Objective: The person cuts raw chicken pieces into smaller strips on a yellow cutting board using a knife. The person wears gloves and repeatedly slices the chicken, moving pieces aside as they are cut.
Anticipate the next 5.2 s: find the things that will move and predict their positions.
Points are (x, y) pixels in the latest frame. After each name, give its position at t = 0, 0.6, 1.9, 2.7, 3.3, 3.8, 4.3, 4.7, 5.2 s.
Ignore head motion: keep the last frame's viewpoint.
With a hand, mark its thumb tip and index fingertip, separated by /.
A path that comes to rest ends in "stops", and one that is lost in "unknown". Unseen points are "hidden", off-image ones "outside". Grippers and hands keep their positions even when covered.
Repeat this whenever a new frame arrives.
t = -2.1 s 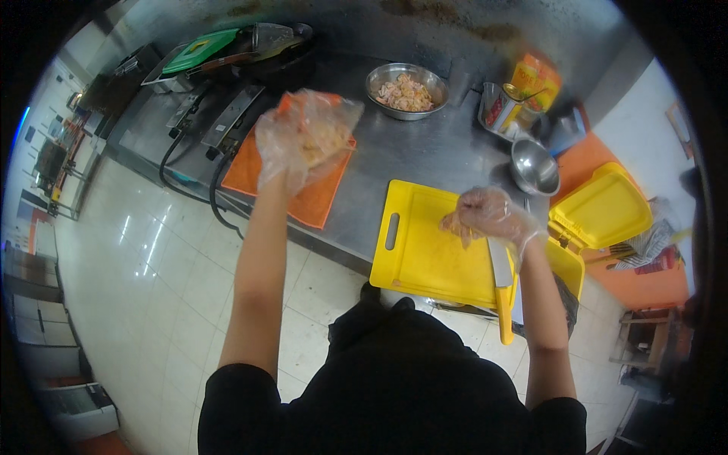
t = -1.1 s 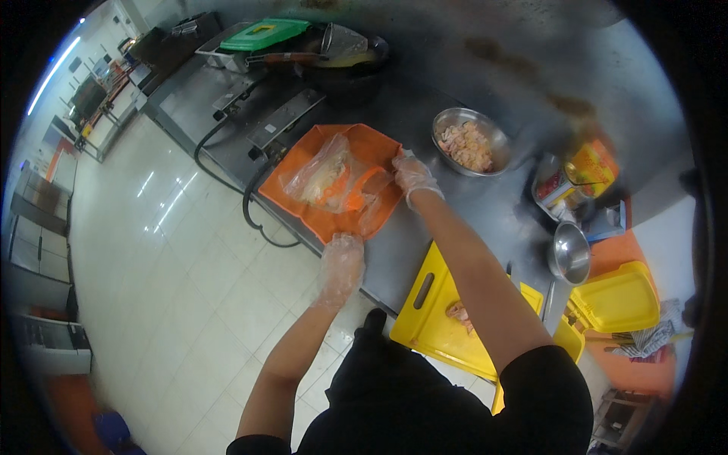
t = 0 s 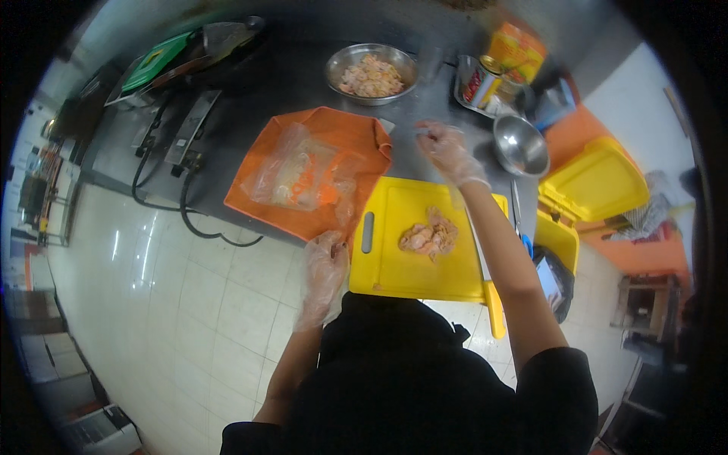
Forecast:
rounded lump of raw chicken: (428, 237) (423, 233) (446, 220) (432, 228) (442, 229) (439, 232) (419, 224) (402, 217) (402, 217)
flat pale piece of chicken skin: hidden hidden hidden hidden (455, 198) (515, 223) (484, 237) (450, 233) (452, 235)
left hand: (344, 247)/(345, 236) (416, 238)/(421, 230) (446, 187)/(447, 195) (423, 223)/(415, 212) (456, 195)/(455, 189) (455, 223)/(457, 212) (449, 219)/(449, 213) (442, 227)/(445, 225) (448, 215)/(449, 203)
right hand: (422, 144)/(418, 133) (439, 240)/(437, 232) (468, 215)/(465, 210) (495, 190)/(496, 200) (459, 217)/(461, 205) (523, 199)/(518, 194) (495, 220)/(496, 198) (460, 232)/(466, 207) (467, 234)/(463, 212)

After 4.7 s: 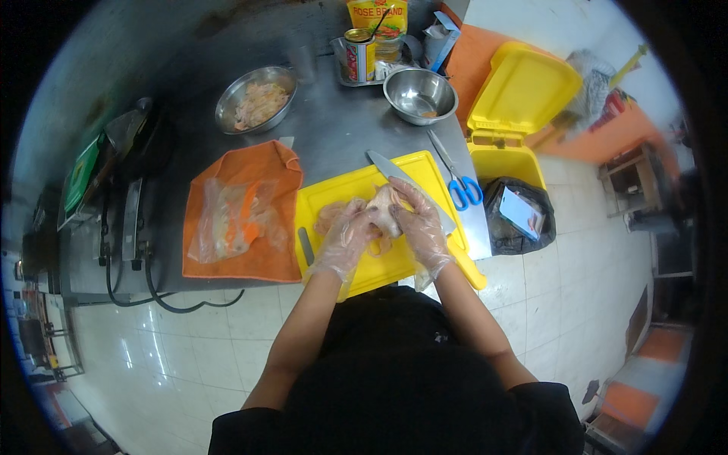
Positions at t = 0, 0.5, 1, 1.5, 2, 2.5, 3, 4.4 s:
large knife with yellow handle: (421, 202) (421, 202) (421, 202) (451, 206) (452, 203) (398, 215) (389, 200) (406, 194)
flat pale piece of chicken skin: (384, 212) (375, 214) (399, 217) (396, 220) (397, 219) stops
left hand: (375, 210)/(378, 206) (363, 198)/(360, 186) (383, 214)/(384, 197) (391, 229)/(390, 212) (372, 226)/(372, 205) (395, 239)/(404, 232) (392, 250)/(406, 229) (391, 255)/(404, 240)
right hand: (392, 207)/(389, 180) (391, 206)/(373, 189) (419, 219)/(408, 198) (455, 247)/(451, 217) (453, 241)/(453, 204) (423, 278)/(418, 242) (424, 284)/(420, 245) (438, 257)/(436, 221)

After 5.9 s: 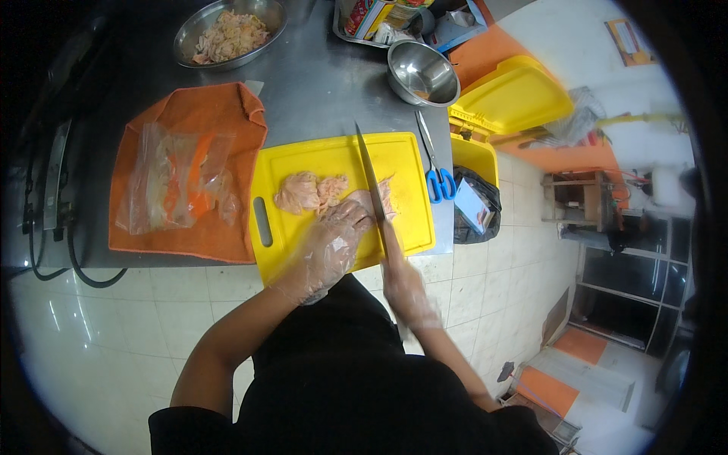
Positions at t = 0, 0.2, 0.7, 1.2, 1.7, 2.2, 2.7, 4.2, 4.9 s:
large knife with yellow handle: (373, 190) (369, 173) (399, 182) (360, 198) (363, 200) (365, 193) (376, 182) (362, 203) (361, 175)
flat pale piece of chicken skin: (366, 202) (363, 202) (356, 207) (357, 208) (349, 206) (348, 207) (346, 204) (351, 213) (350, 214)
left hand: (361, 236)/(372, 218) (359, 235)/(371, 219) (334, 228)/(346, 217) (346, 229)/(361, 209) (348, 230)/(361, 210) (348, 230)/(359, 216) (347, 225)/(359, 208) (348, 221)/(349, 216) (355, 226)/(357, 218)
right hand: (386, 261)/(387, 221) (378, 242)/(383, 202) (399, 237)/(409, 203) (364, 276)/(369, 241) (360, 271)/(372, 231) (362, 256)/(377, 215) (376, 252)/(388, 216) (370, 279)/(378, 242) (369, 251)/(376, 211)

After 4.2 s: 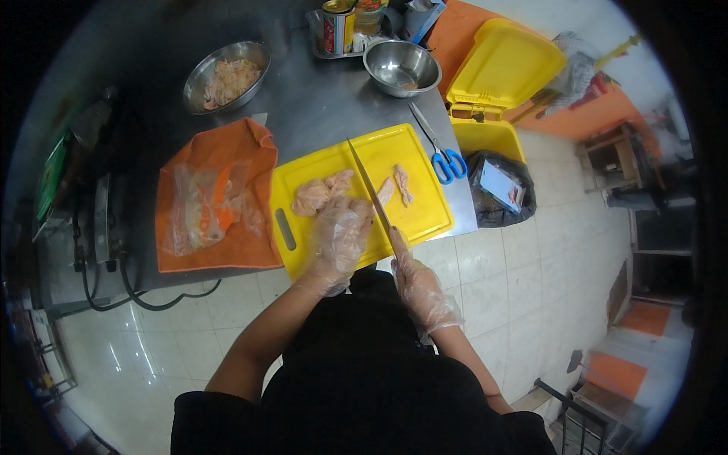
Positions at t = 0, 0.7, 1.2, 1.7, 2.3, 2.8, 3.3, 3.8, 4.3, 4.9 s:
large knife with yellow handle: (374, 198) (368, 173) (409, 171) (421, 171) (376, 178) (378, 172) (411, 190) (395, 199) (416, 169) (406, 182)
flat pale piece of chicken skin: (362, 207) (363, 209) (364, 210) (381, 205) (377, 206) (367, 211) (396, 190) (381, 198) (410, 161) (418, 172)
left hand: (364, 217)/(364, 212) (373, 221)/(373, 213) (371, 213)/(370, 212) (382, 175)/(379, 167) (372, 224)/(374, 214) (363, 220)/(360, 200) (382, 214)/(381, 187) (387, 214)/(368, 187) (429, 174)/(409, 150) (337, 159)/(334, 158)
right hand: (396, 269)/(396, 231) (390, 241)/(388, 202) (416, 221)/(419, 189) (422, 234)/(428, 200) (392, 242)/(394, 207) (405, 227)/(404, 194) (425, 240)/(422, 218) (410, 252)/(410, 226) (425, 232)/(428, 207) (421, 243)/(422, 214)

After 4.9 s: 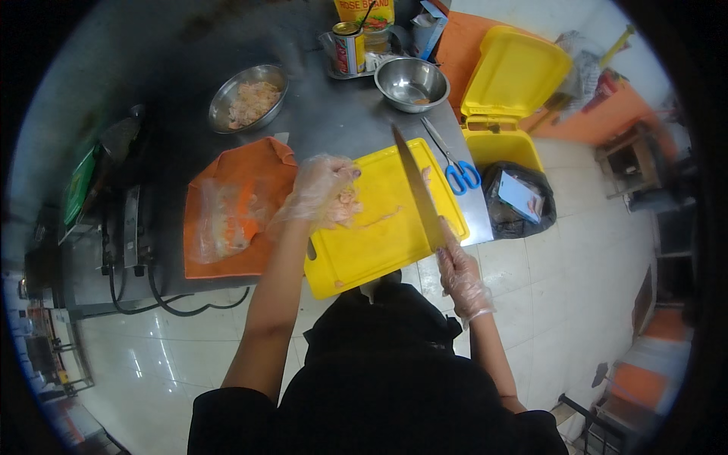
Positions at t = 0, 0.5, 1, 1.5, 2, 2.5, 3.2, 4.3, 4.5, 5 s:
large knife with yellow handle: (421, 195) (417, 201) (434, 204) (415, 195) (412, 217) (403, 200) (397, 188) (437, 195) (414, 196) (465, 191)
long strip of raw chicken: (349, 198) (340, 156) (387, 218) (395, 212) (398, 212) (395, 212) (382, 221) (388, 212) (381, 214) (426, 166)
left hand: (354, 174)/(352, 173) (338, 126)/(348, 134) (365, 221)/(362, 212) (381, 218)/(379, 216) (393, 222)/(393, 209) (395, 221)/(396, 217) (377, 222)/(373, 211) (368, 215)/(365, 202) (366, 215)/(363, 207) (417, 165)/(424, 152)
right hand: (437, 253)/(438, 225) (434, 252)/(433, 230) (445, 265)/(449, 237) (438, 249)/(437, 220) (437, 282)/(436, 247) (426, 261)/(420, 223) (426, 240)/(421, 206) (448, 251)/(451, 221) (429, 256)/(431, 224) (461, 253)/(469, 226)

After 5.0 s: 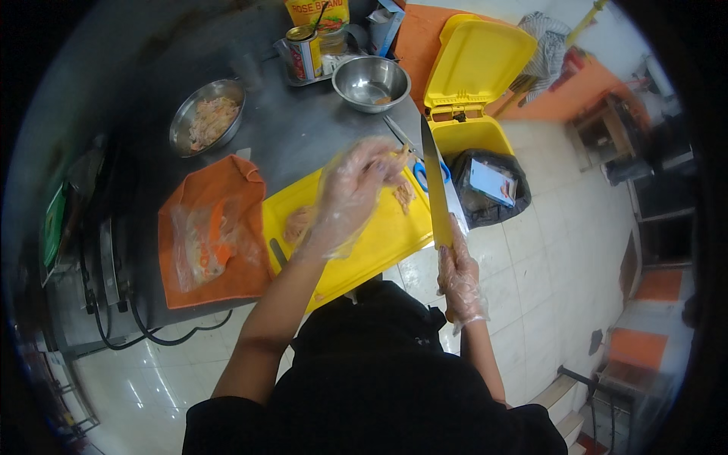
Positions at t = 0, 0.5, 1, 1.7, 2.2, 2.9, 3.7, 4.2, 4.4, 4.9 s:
large knife with yellow handle: (436, 188) (385, 201) (366, 183) (367, 176) (376, 183) (368, 195) (353, 169) (358, 170) (379, 203) (356, 202)
long strip of raw chicken: (392, 171) (370, 209) (374, 202) (373, 210) (372, 205) (372, 207) (370, 205) (371, 208) (372, 207) (356, 223)
left hand: (383, 170)/(390, 156) (363, 230)/(361, 218) (371, 224)/(371, 216) (375, 228)/(375, 221) (367, 222)/(373, 209) (371, 221)/(370, 217) (373, 217)/(370, 209) (370, 216)/(369, 212) (370, 213)/(371, 209) (350, 230)/(344, 219)
right hand: (439, 250)/(444, 222) (412, 267)/(409, 233) (399, 251)/(391, 215) (389, 230)/(381, 194) (403, 228)/(395, 195) (398, 253)/(387, 218) (385, 223)/(376, 191) (384, 222)/(378, 189) (404, 255)/(398, 221) (391, 252)/(382, 220)

